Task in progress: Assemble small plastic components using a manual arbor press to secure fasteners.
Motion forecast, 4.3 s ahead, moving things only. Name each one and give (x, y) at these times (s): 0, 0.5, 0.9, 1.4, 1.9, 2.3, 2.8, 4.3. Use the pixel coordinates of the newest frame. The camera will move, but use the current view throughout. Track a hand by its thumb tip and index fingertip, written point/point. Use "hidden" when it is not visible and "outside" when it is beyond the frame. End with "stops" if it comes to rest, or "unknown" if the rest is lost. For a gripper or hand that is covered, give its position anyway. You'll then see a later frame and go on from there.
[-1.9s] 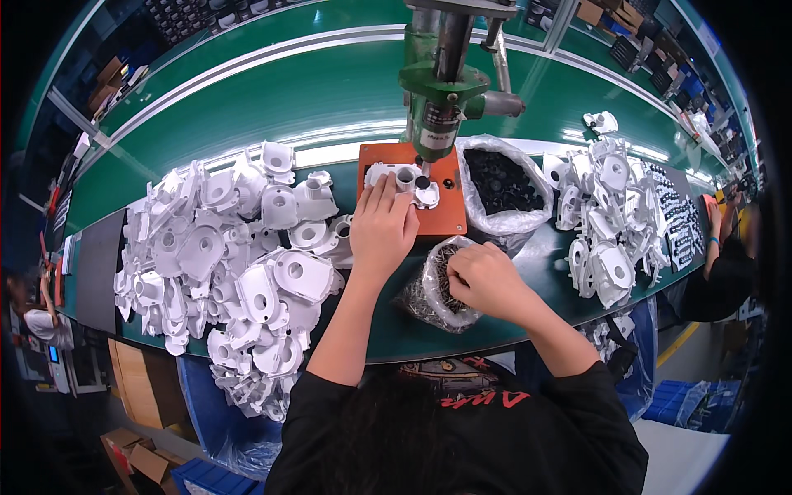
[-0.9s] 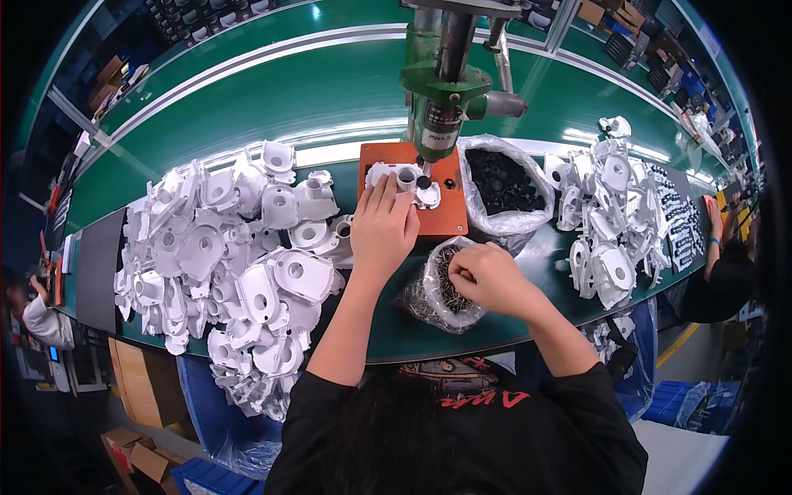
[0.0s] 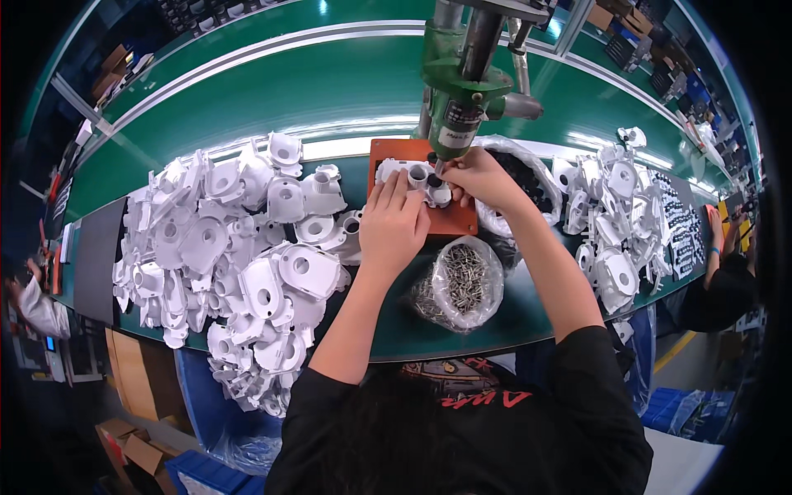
metal press lever with red knob: (520, 62) (520, 62) (520, 62) (513, 58) (596, 107) (549, 184) (512, 45) (533, 45)
white plastic housing assembly: (413, 182) (412, 181) (401, 182) (404, 178) (419, 178) (421, 176) (424, 184) (501, 126)
left hand: (420, 204)/(416, 192) (421, 204)/(420, 186) (429, 210)/(427, 184) (423, 211)/(424, 187) (422, 206)/(413, 185) (422, 205)/(413, 178) (407, 183)/(397, 148) (407, 273)/(399, 246)
right hand: (440, 172)/(442, 172) (445, 176)/(447, 172) (539, 38)/(528, 39) outside (728, 272)/(691, 263) (500, 353)/(529, 323) (523, 14)/(496, 25) (552, 239)/(550, 221)

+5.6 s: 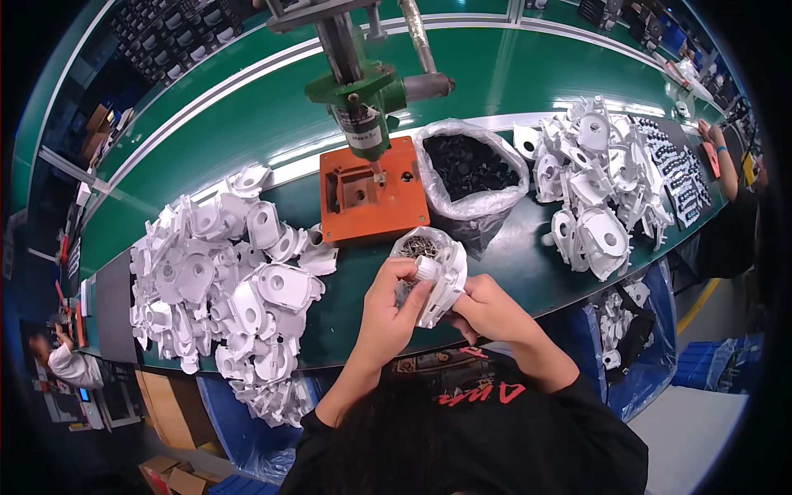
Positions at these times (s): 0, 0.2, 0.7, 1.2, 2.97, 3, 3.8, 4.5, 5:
white plastic housing with tube: (428, 282) (428, 283) (423, 258) (354, 186) (363, 185) stops
white plastic cover plate: (445, 285) (443, 285) (437, 257) (356, 190) (366, 189) stops
left hand: (426, 283)/(417, 270) (422, 285)/(418, 276) (419, 288)/(403, 266) (347, 211)/(337, 207) (374, 206)/(366, 202) stops
right hand: (443, 291)/(442, 312) (448, 295)/(451, 318) (430, 293)/(432, 299) (475, 182)/(478, 180) (397, 174)/(402, 168) (394, 175)/(399, 170) (405, 177)/(408, 162) (438, 272)/(432, 264) (439, 272)/(437, 267)

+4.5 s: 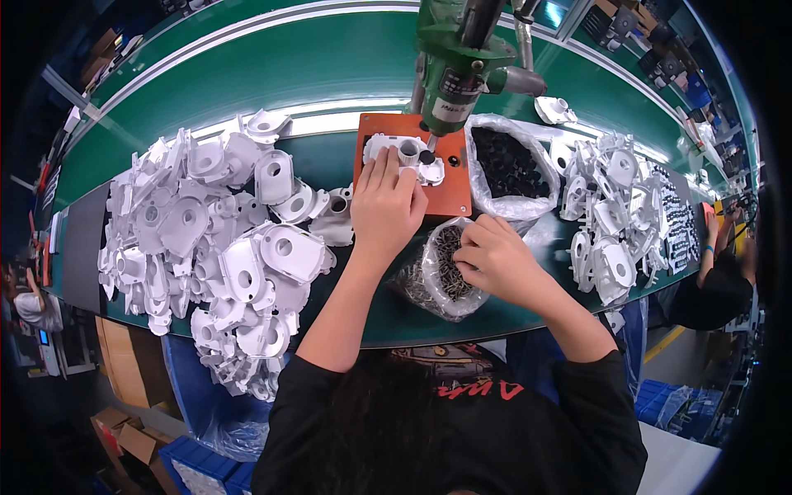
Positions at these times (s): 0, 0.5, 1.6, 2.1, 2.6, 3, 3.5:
right hand: (464, 266)/(461, 256) (465, 266)/(464, 260) (446, 138)/(444, 139) (441, 147)/(436, 130) (435, 152)/(431, 140) (472, 111)/(467, 107) outside

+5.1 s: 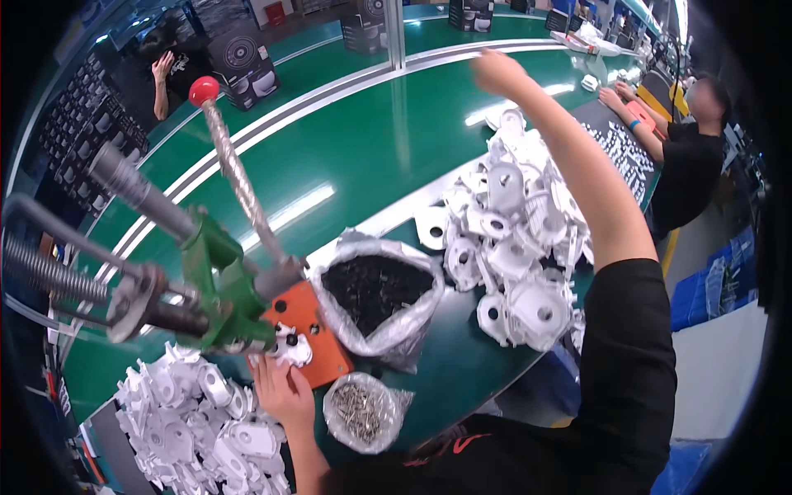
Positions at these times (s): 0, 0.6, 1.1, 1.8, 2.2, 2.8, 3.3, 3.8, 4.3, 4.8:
white plastic housing assembly: (500, 118) (512, 115) (544, 156) stops
white plastic housing with tube: (285, 348) (290, 324) (282, 345) (192, 323) (277, 193) stops
white plastic cover plate: (287, 350) (293, 324) (284, 351) (193, 334) (272, 205) stops
white plastic housing with tube: (256, 442) (256, 442) (256, 442) (256, 442) (256, 442) (256, 442) (259, 429) (253, 428) (306, 432) (344, 474)
white plastic cover plate: hidden hidden (516, 219) (528, 265) (550, 372) (530, 407) (511, 424) (442, 420) (367, 410) (351, 474)
left hand: (291, 367)/(283, 359) (286, 376)/(282, 368) (293, 342)/(267, 321) (209, 307)/(181, 299) (241, 374)/(229, 357) (246, 412)/(239, 404) (247, 425)/(234, 407) (249, 433)/(239, 426) (269, 420)/(288, 407) (308, 438)/(331, 425)
right hand: (484, 77)/(480, 71) (522, 114)/(521, 111) (524, 216)/(519, 200) (551, 260)/(547, 244) (552, 337)/(551, 339) (508, 384)/(503, 388) (514, 410)/(494, 404) (439, 431)/(448, 391) (359, 426)/(340, 394) (371, 486)/(326, 479)

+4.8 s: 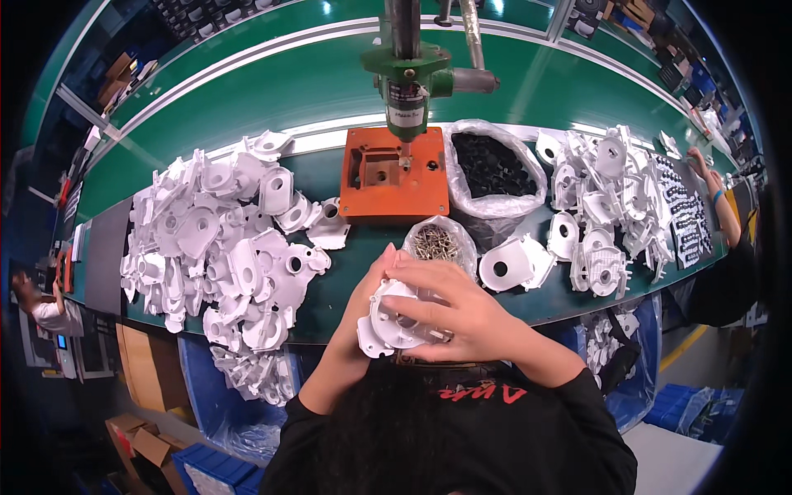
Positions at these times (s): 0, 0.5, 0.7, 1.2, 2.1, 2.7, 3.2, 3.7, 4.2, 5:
white plastic housing with tube: (389, 322) (394, 319) (399, 318) (408, 306) (382, 172) (391, 162) (388, 164) stops
white plastic cover plate: (408, 316) (416, 314) (420, 314) (430, 303) (385, 176) (395, 166) (392, 168) stops
left hand: (379, 259)/(407, 257) (383, 250)/(411, 269) (387, 257)/(418, 267) (393, 255)/(430, 265) (365, 197)/(364, 184) (387, 180)/(380, 167) (388, 185)/(384, 177) (387, 187)/(383, 176) (387, 185)/(383, 173) (387, 183)/(384, 167)
right hand: (412, 347)/(386, 304) (423, 345)/(409, 285) (425, 344)/(410, 282) (421, 340)/(421, 265) (494, 183)/(499, 173) (498, 180)/(504, 176) (426, 155)/(427, 152) (412, 163)/(415, 161) (423, 167)/(429, 151) (448, 277)/(449, 270)

